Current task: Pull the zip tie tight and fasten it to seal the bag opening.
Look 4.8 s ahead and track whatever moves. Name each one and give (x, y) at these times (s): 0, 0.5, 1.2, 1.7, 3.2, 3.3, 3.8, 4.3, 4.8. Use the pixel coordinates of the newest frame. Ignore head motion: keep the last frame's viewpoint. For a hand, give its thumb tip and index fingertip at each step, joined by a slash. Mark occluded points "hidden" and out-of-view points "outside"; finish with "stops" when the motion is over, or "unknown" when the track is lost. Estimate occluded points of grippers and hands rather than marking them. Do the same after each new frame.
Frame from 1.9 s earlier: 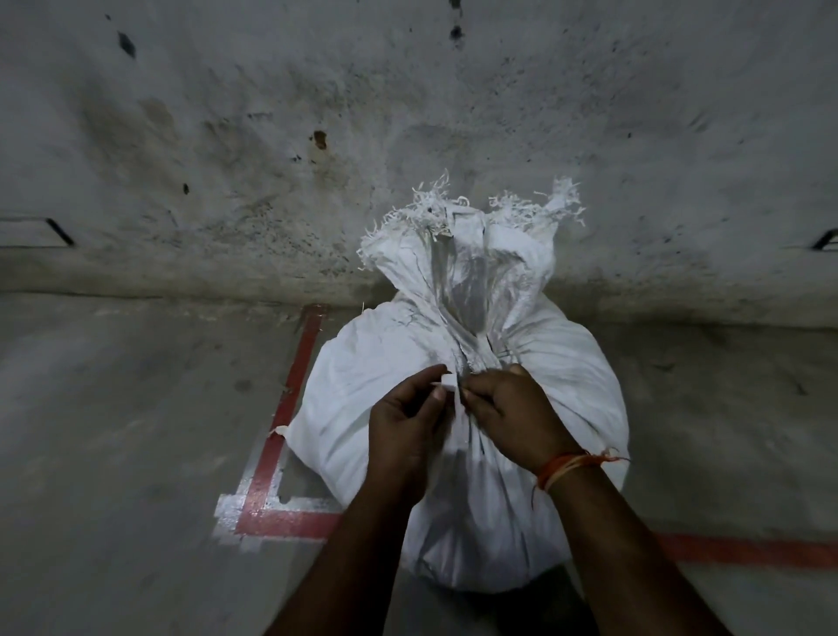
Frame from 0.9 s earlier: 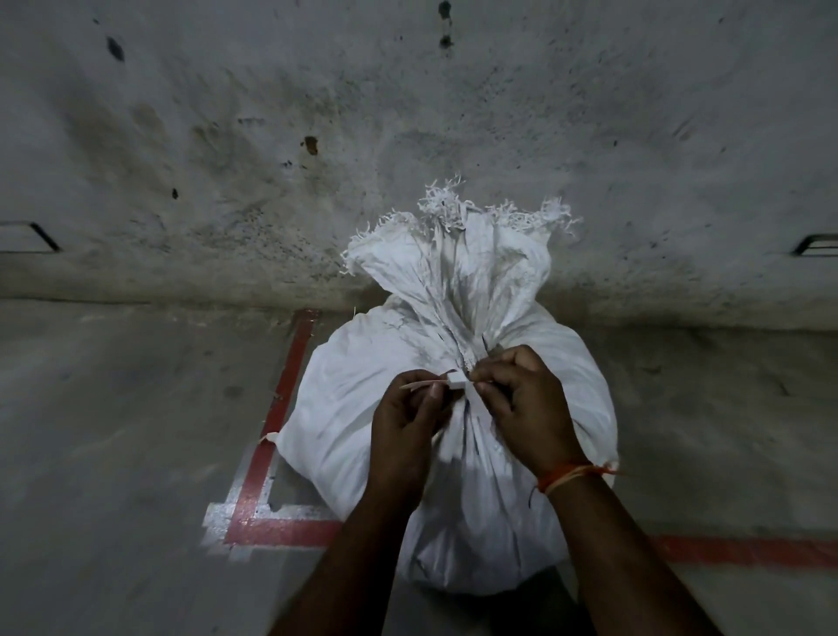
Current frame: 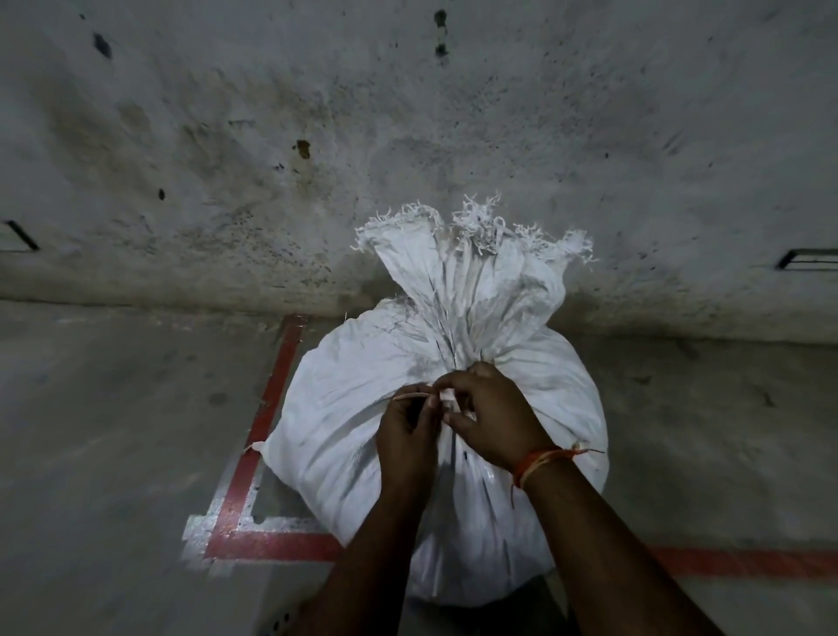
left hand: (432, 397)/(438, 394) (426, 387)/(443, 392) (438, 404)/(438, 411) (439, 404)/(435, 407) (434, 384)/(432, 395) (437, 385)/(434, 395) (442, 393)/(438, 401) (440, 390)/(441, 396) (438, 392)/(440, 404)
right hand: (444, 411)/(433, 383) (460, 403)/(450, 383) (461, 400)/(448, 381) (462, 400)/(449, 381) (458, 403)/(455, 379) (458, 404)/(457, 380) (459, 404)/(464, 382) stops

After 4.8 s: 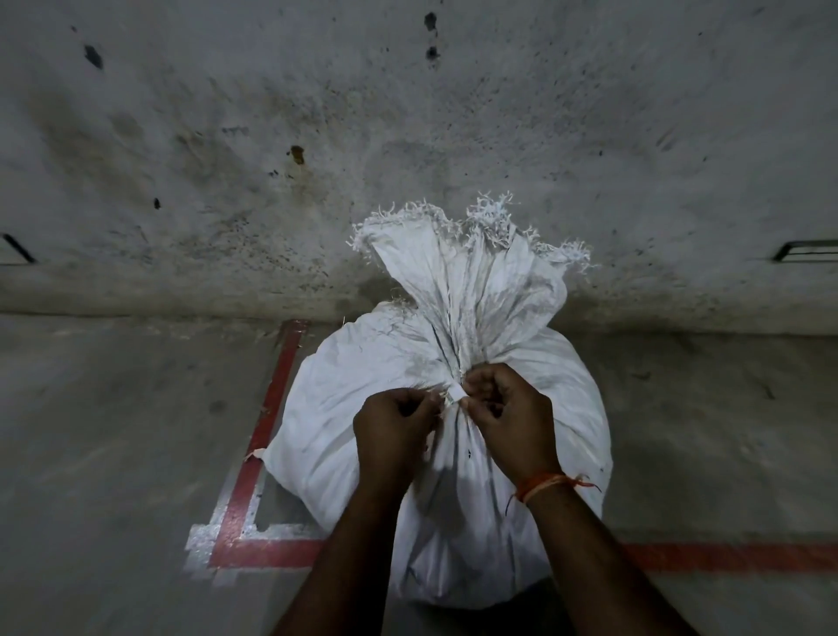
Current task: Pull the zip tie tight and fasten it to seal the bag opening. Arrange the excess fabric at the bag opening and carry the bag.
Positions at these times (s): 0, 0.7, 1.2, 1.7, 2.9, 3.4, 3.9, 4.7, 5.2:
white woven sack: (446, 416) (449, 417) (447, 417) (452, 409) (453, 403) (450, 411) (443, 412) (461, 392) (452, 405)
left hand: (438, 394)/(441, 407) (436, 403)/(444, 402) (390, 388)/(401, 383) (478, 376)/(445, 342) (482, 361)/(439, 306) (485, 374)/(465, 356) (497, 375)/(469, 351) (420, 198)/(325, 123) (459, 363)/(481, 263)
right hand: (465, 402)/(468, 383) (474, 402)/(497, 405) (487, 380)/(493, 382) (494, 327)/(492, 328) (461, 328)/(473, 302) (439, 336)/(465, 311) (437, 321)/(460, 290) (547, 221)/(553, 162) (491, 329)/(466, 250)

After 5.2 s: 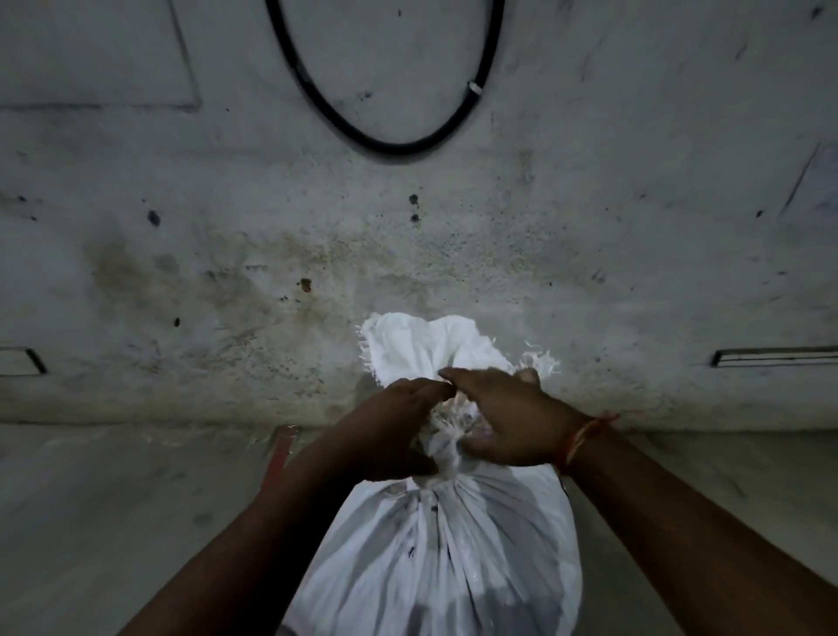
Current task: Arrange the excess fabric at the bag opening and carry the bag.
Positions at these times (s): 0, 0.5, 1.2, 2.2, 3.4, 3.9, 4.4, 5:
left hand: (437, 469)/(451, 389) (416, 415)/(417, 369) (452, 354)/(462, 322) (450, 457)/(445, 429) (465, 379)/(462, 343) (447, 385)/(469, 352) (431, 403)/(402, 378) (513, 508)/(463, 389)
right hand: (459, 441)/(440, 380) (485, 380)/(482, 371) (442, 387)/(456, 337) (471, 399)/(481, 369) (456, 405)/(456, 378) (452, 387)/(451, 373) (474, 371)/(466, 369) (472, 376)/(453, 376)

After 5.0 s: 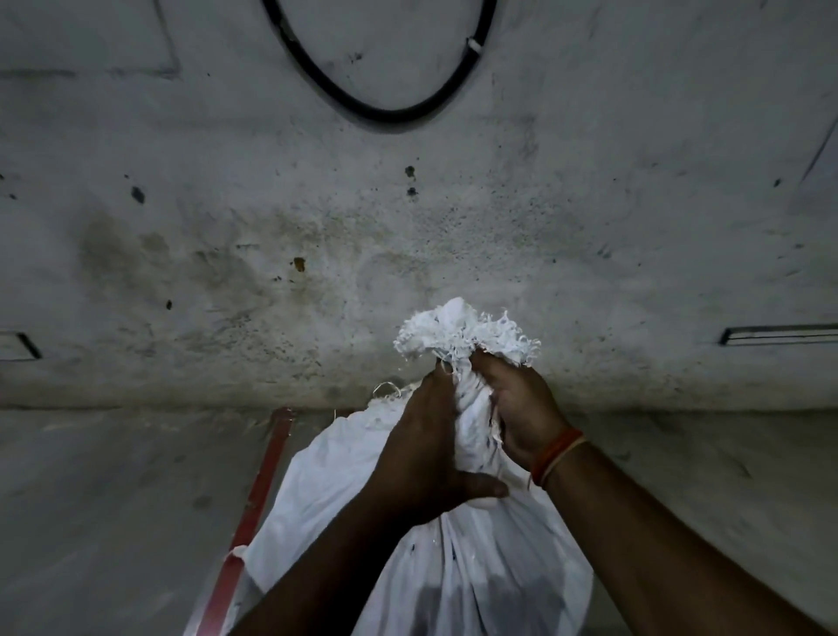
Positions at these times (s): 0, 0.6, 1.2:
white woven sack: (439, 498) (441, 501) (445, 517)
left hand: (513, 492)/(460, 368) (439, 346)/(459, 368) (454, 470)/(447, 371)
right hand: (470, 354)/(449, 354) (445, 444)/(454, 352) (440, 374)/(431, 390)

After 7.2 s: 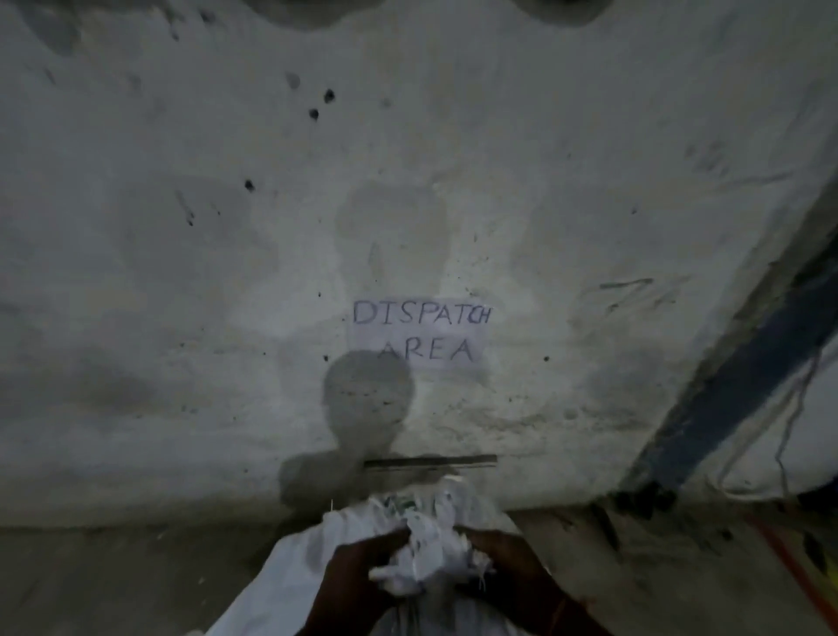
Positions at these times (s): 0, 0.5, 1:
white woven sack: (399, 564) (399, 634) outside
right hand: outside (425, 611)/(431, 581) outside/(436, 605)

